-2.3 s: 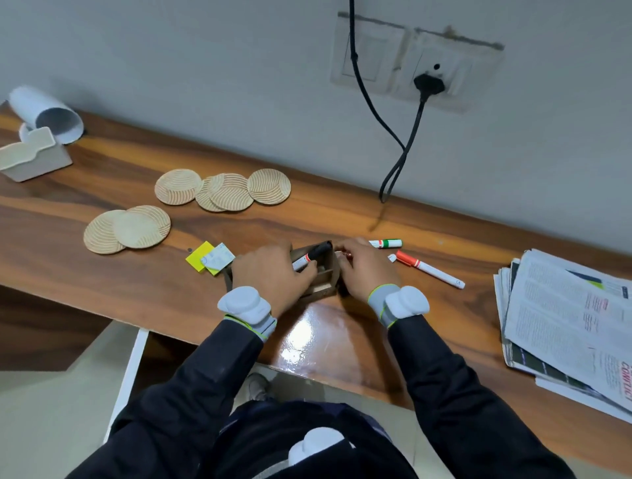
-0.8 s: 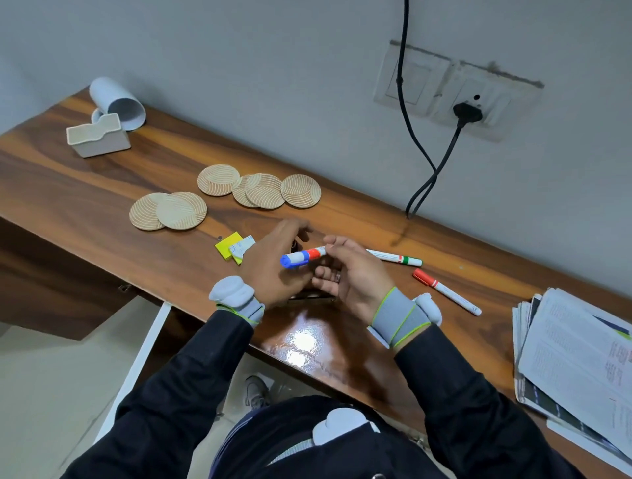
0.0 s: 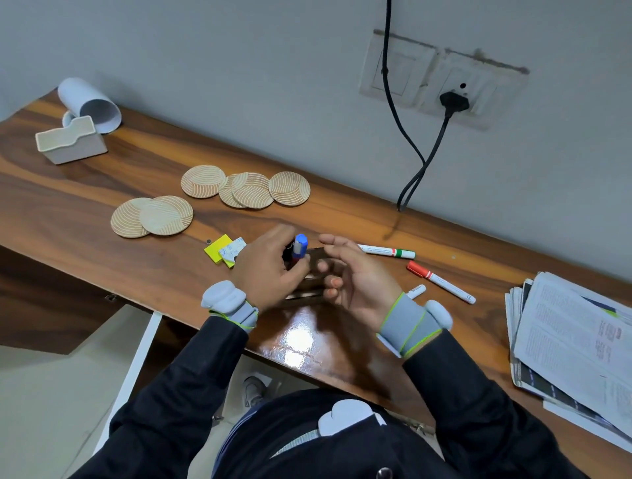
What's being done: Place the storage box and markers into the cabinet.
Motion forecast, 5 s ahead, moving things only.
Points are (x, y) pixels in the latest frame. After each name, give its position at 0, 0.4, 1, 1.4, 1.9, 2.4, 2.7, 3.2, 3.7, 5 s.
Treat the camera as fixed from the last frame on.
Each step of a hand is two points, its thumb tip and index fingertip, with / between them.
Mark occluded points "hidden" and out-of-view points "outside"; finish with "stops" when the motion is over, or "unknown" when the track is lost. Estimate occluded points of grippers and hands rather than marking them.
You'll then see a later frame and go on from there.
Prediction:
black-capped marker: (289, 254) (313, 240) (324, 243) (325, 244) (330, 243) (357, 247) stops
black-capped marker: (413, 293) (413, 293) (391, 300) (405, 248) (353, 239) (389, 238) (388, 236) (389, 236) (381, 237) (373, 244)
blue-capped marker: (299, 247) (311, 255) (322, 254) (322, 256) (324, 254) (354, 256) stops
red-capped marker: (440, 282) (440, 282) (440, 282) (440, 282) (440, 282) (427, 275) (454, 221) (384, 252) (381, 266) (381, 266)
green-capped marker: (383, 251) (383, 251) (383, 251) (383, 251) (383, 251) (383, 251) (383, 251) (383, 251) (393, 242) (400, 245)
left hand: (307, 255)/(295, 254) (321, 259)/(327, 241) (331, 260)/(336, 244) (332, 261)/(337, 244) (341, 255)/(340, 244) (369, 258)/(370, 247) (369, 257)/(368, 245) (377, 268)/(378, 239) (373, 260)/(369, 249) (368, 264)/(369, 241)
right hand: (332, 249)/(324, 240) (394, 296)/(387, 284) (373, 307)/(375, 302) (367, 257)/(372, 252) (387, 251)/(386, 238) (427, 279)/(427, 273) (442, 229)/(447, 219) (374, 266)/(375, 244) (405, 265)/(402, 249) (394, 244)/(395, 234)

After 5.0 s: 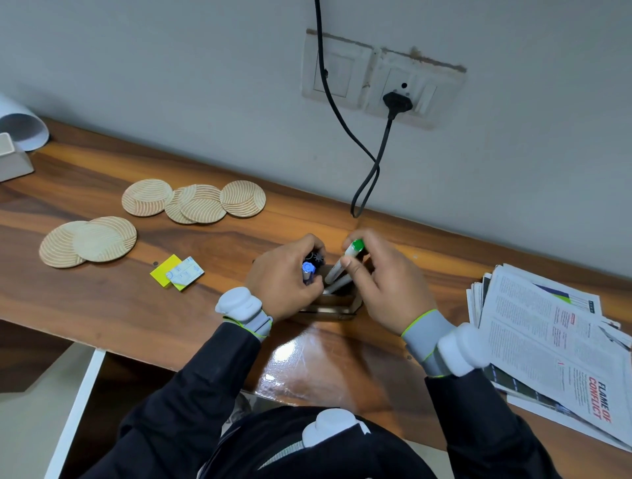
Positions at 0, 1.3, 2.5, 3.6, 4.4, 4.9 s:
black-capped marker: (314, 256) (262, 264) (285, 276) stops
black-capped marker: (319, 261) hidden (299, 270) stops
green-capped marker: (344, 262) (320, 262) stops
yellow sticky note pad with white label: (185, 273) (183, 272) (282, 303) (277, 304) (268, 308) (268, 308)
yellow sticky note pad: (165, 270) (165, 270) (165, 270) (178, 267) (220, 264) (288, 308)
left hand: (323, 278)/(322, 253) (194, 270)/(179, 252) (267, 317)/(285, 289) (197, 294)/(195, 270) (230, 272)/(228, 249) (288, 309)/(286, 282)
right hand: (344, 258)/(345, 246) (260, 292)/(253, 277) (286, 316)/(296, 292) (285, 310)/(287, 297) (274, 311)/(278, 293) (301, 315)/(297, 293)

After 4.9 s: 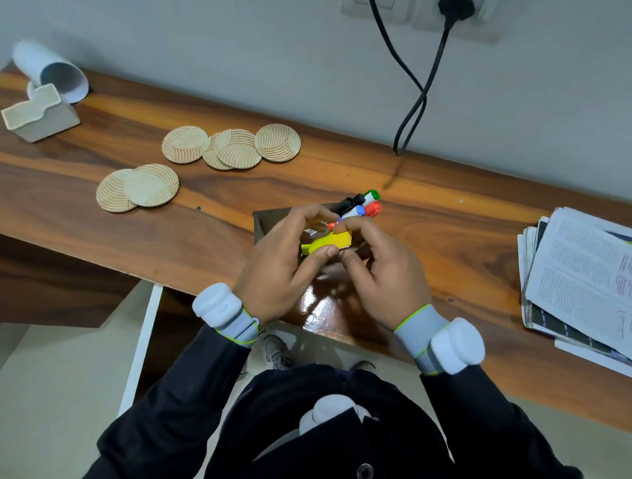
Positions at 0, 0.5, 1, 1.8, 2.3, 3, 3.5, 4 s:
brown wooden storage box: (281, 225) (315, 230) (312, 226) (301, 243) (186, 338) outside outside (35, 282)
yellow sticky note pad: (331, 242) (353, 241) (337, 245) stops
left hand: (332, 241)/(329, 216) (314, 253)/(304, 189) (307, 239)/(306, 194) (297, 253)/(254, 211) (168, 366)/(87, 340) outside outside (17, 289)/(15, 247)
right hand: (344, 249)/(339, 228) (363, 250)/(359, 237) (348, 253)/(350, 228) (352, 234)/(354, 218) (236, 314)/(244, 305) outside outside/(11, 361) (69, 310)/(92, 307)

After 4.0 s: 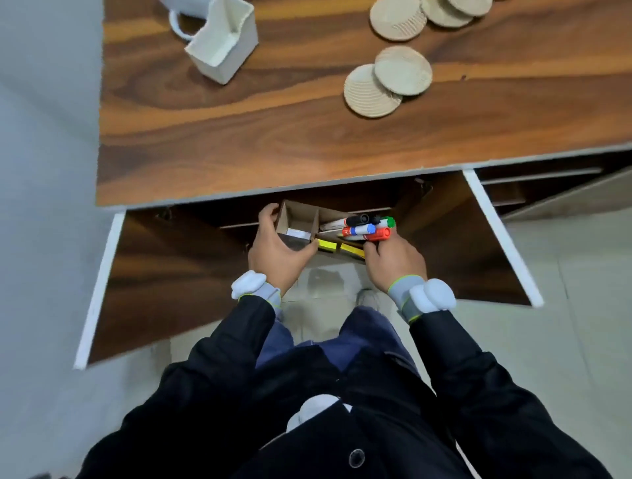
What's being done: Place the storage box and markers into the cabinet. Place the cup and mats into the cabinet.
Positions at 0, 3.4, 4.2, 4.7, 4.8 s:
white mug: (188, 10) (188, 10) (188, 10) outside outside
left hand: (318, 240)/(278, 206) (353, 164)/(360, 164) outside outside outside
right hand: (371, 240)/(380, 233) (353, 177)/(361, 179) outside outside outside

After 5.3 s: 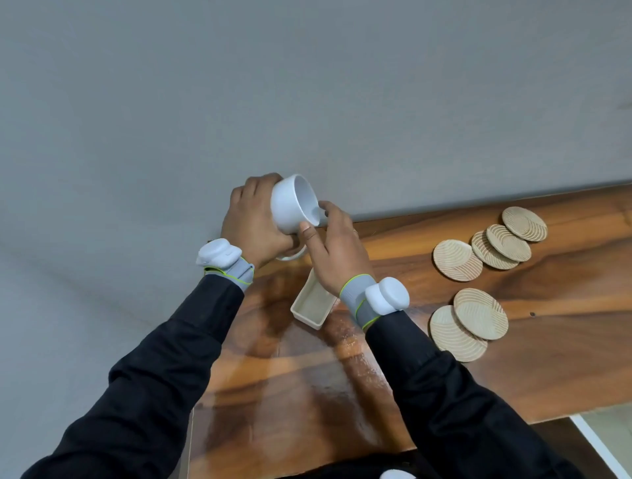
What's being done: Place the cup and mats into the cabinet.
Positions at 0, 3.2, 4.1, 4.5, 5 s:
white mug: (292, 205) (322, 379) hidden hidden hidden
cream coaster holder: (315, 300) (315, 300) (315, 300) (315, 300) (355, 295)
right hand: (311, 221)/(322, 207) (337, 409)/(336, 402) outside (377, 395)/(377, 379) (383, 313)/(381, 294)

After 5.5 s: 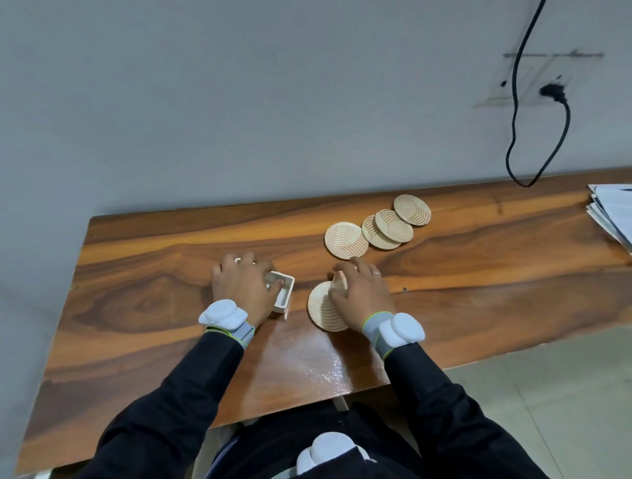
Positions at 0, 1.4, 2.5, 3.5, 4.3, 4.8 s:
cream coaster holder: (276, 292) (297, 300) (298, 300) (319, 274) (324, 274) (336, 264)
round patterned coaster: (342, 283) (329, 225) stops
round patterned coaster: (327, 306) (336, 312) (298, 275) (336, 216) stops
round patterned coaster: (346, 240) (346, 240) (346, 240) (358, 269) (336, 257) (333, 251)
round patterned coaster: (393, 225) (393, 225) (393, 225) (393, 225) (393, 225) (385, 245)
left hand: (278, 279)/(270, 273) (289, 288)/(275, 286) (303, 288)/(293, 280) (312, 264)/(302, 257) (322, 266)/(325, 241) (325, 264)/(324, 247)
right hand: (333, 289)/(336, 269) (343, 281)/(337, 262) (306, 274)/(307, 262) (346, 277)/(366, 249) (324, 251)/(347, 239) (368, 265)/(382, 257)

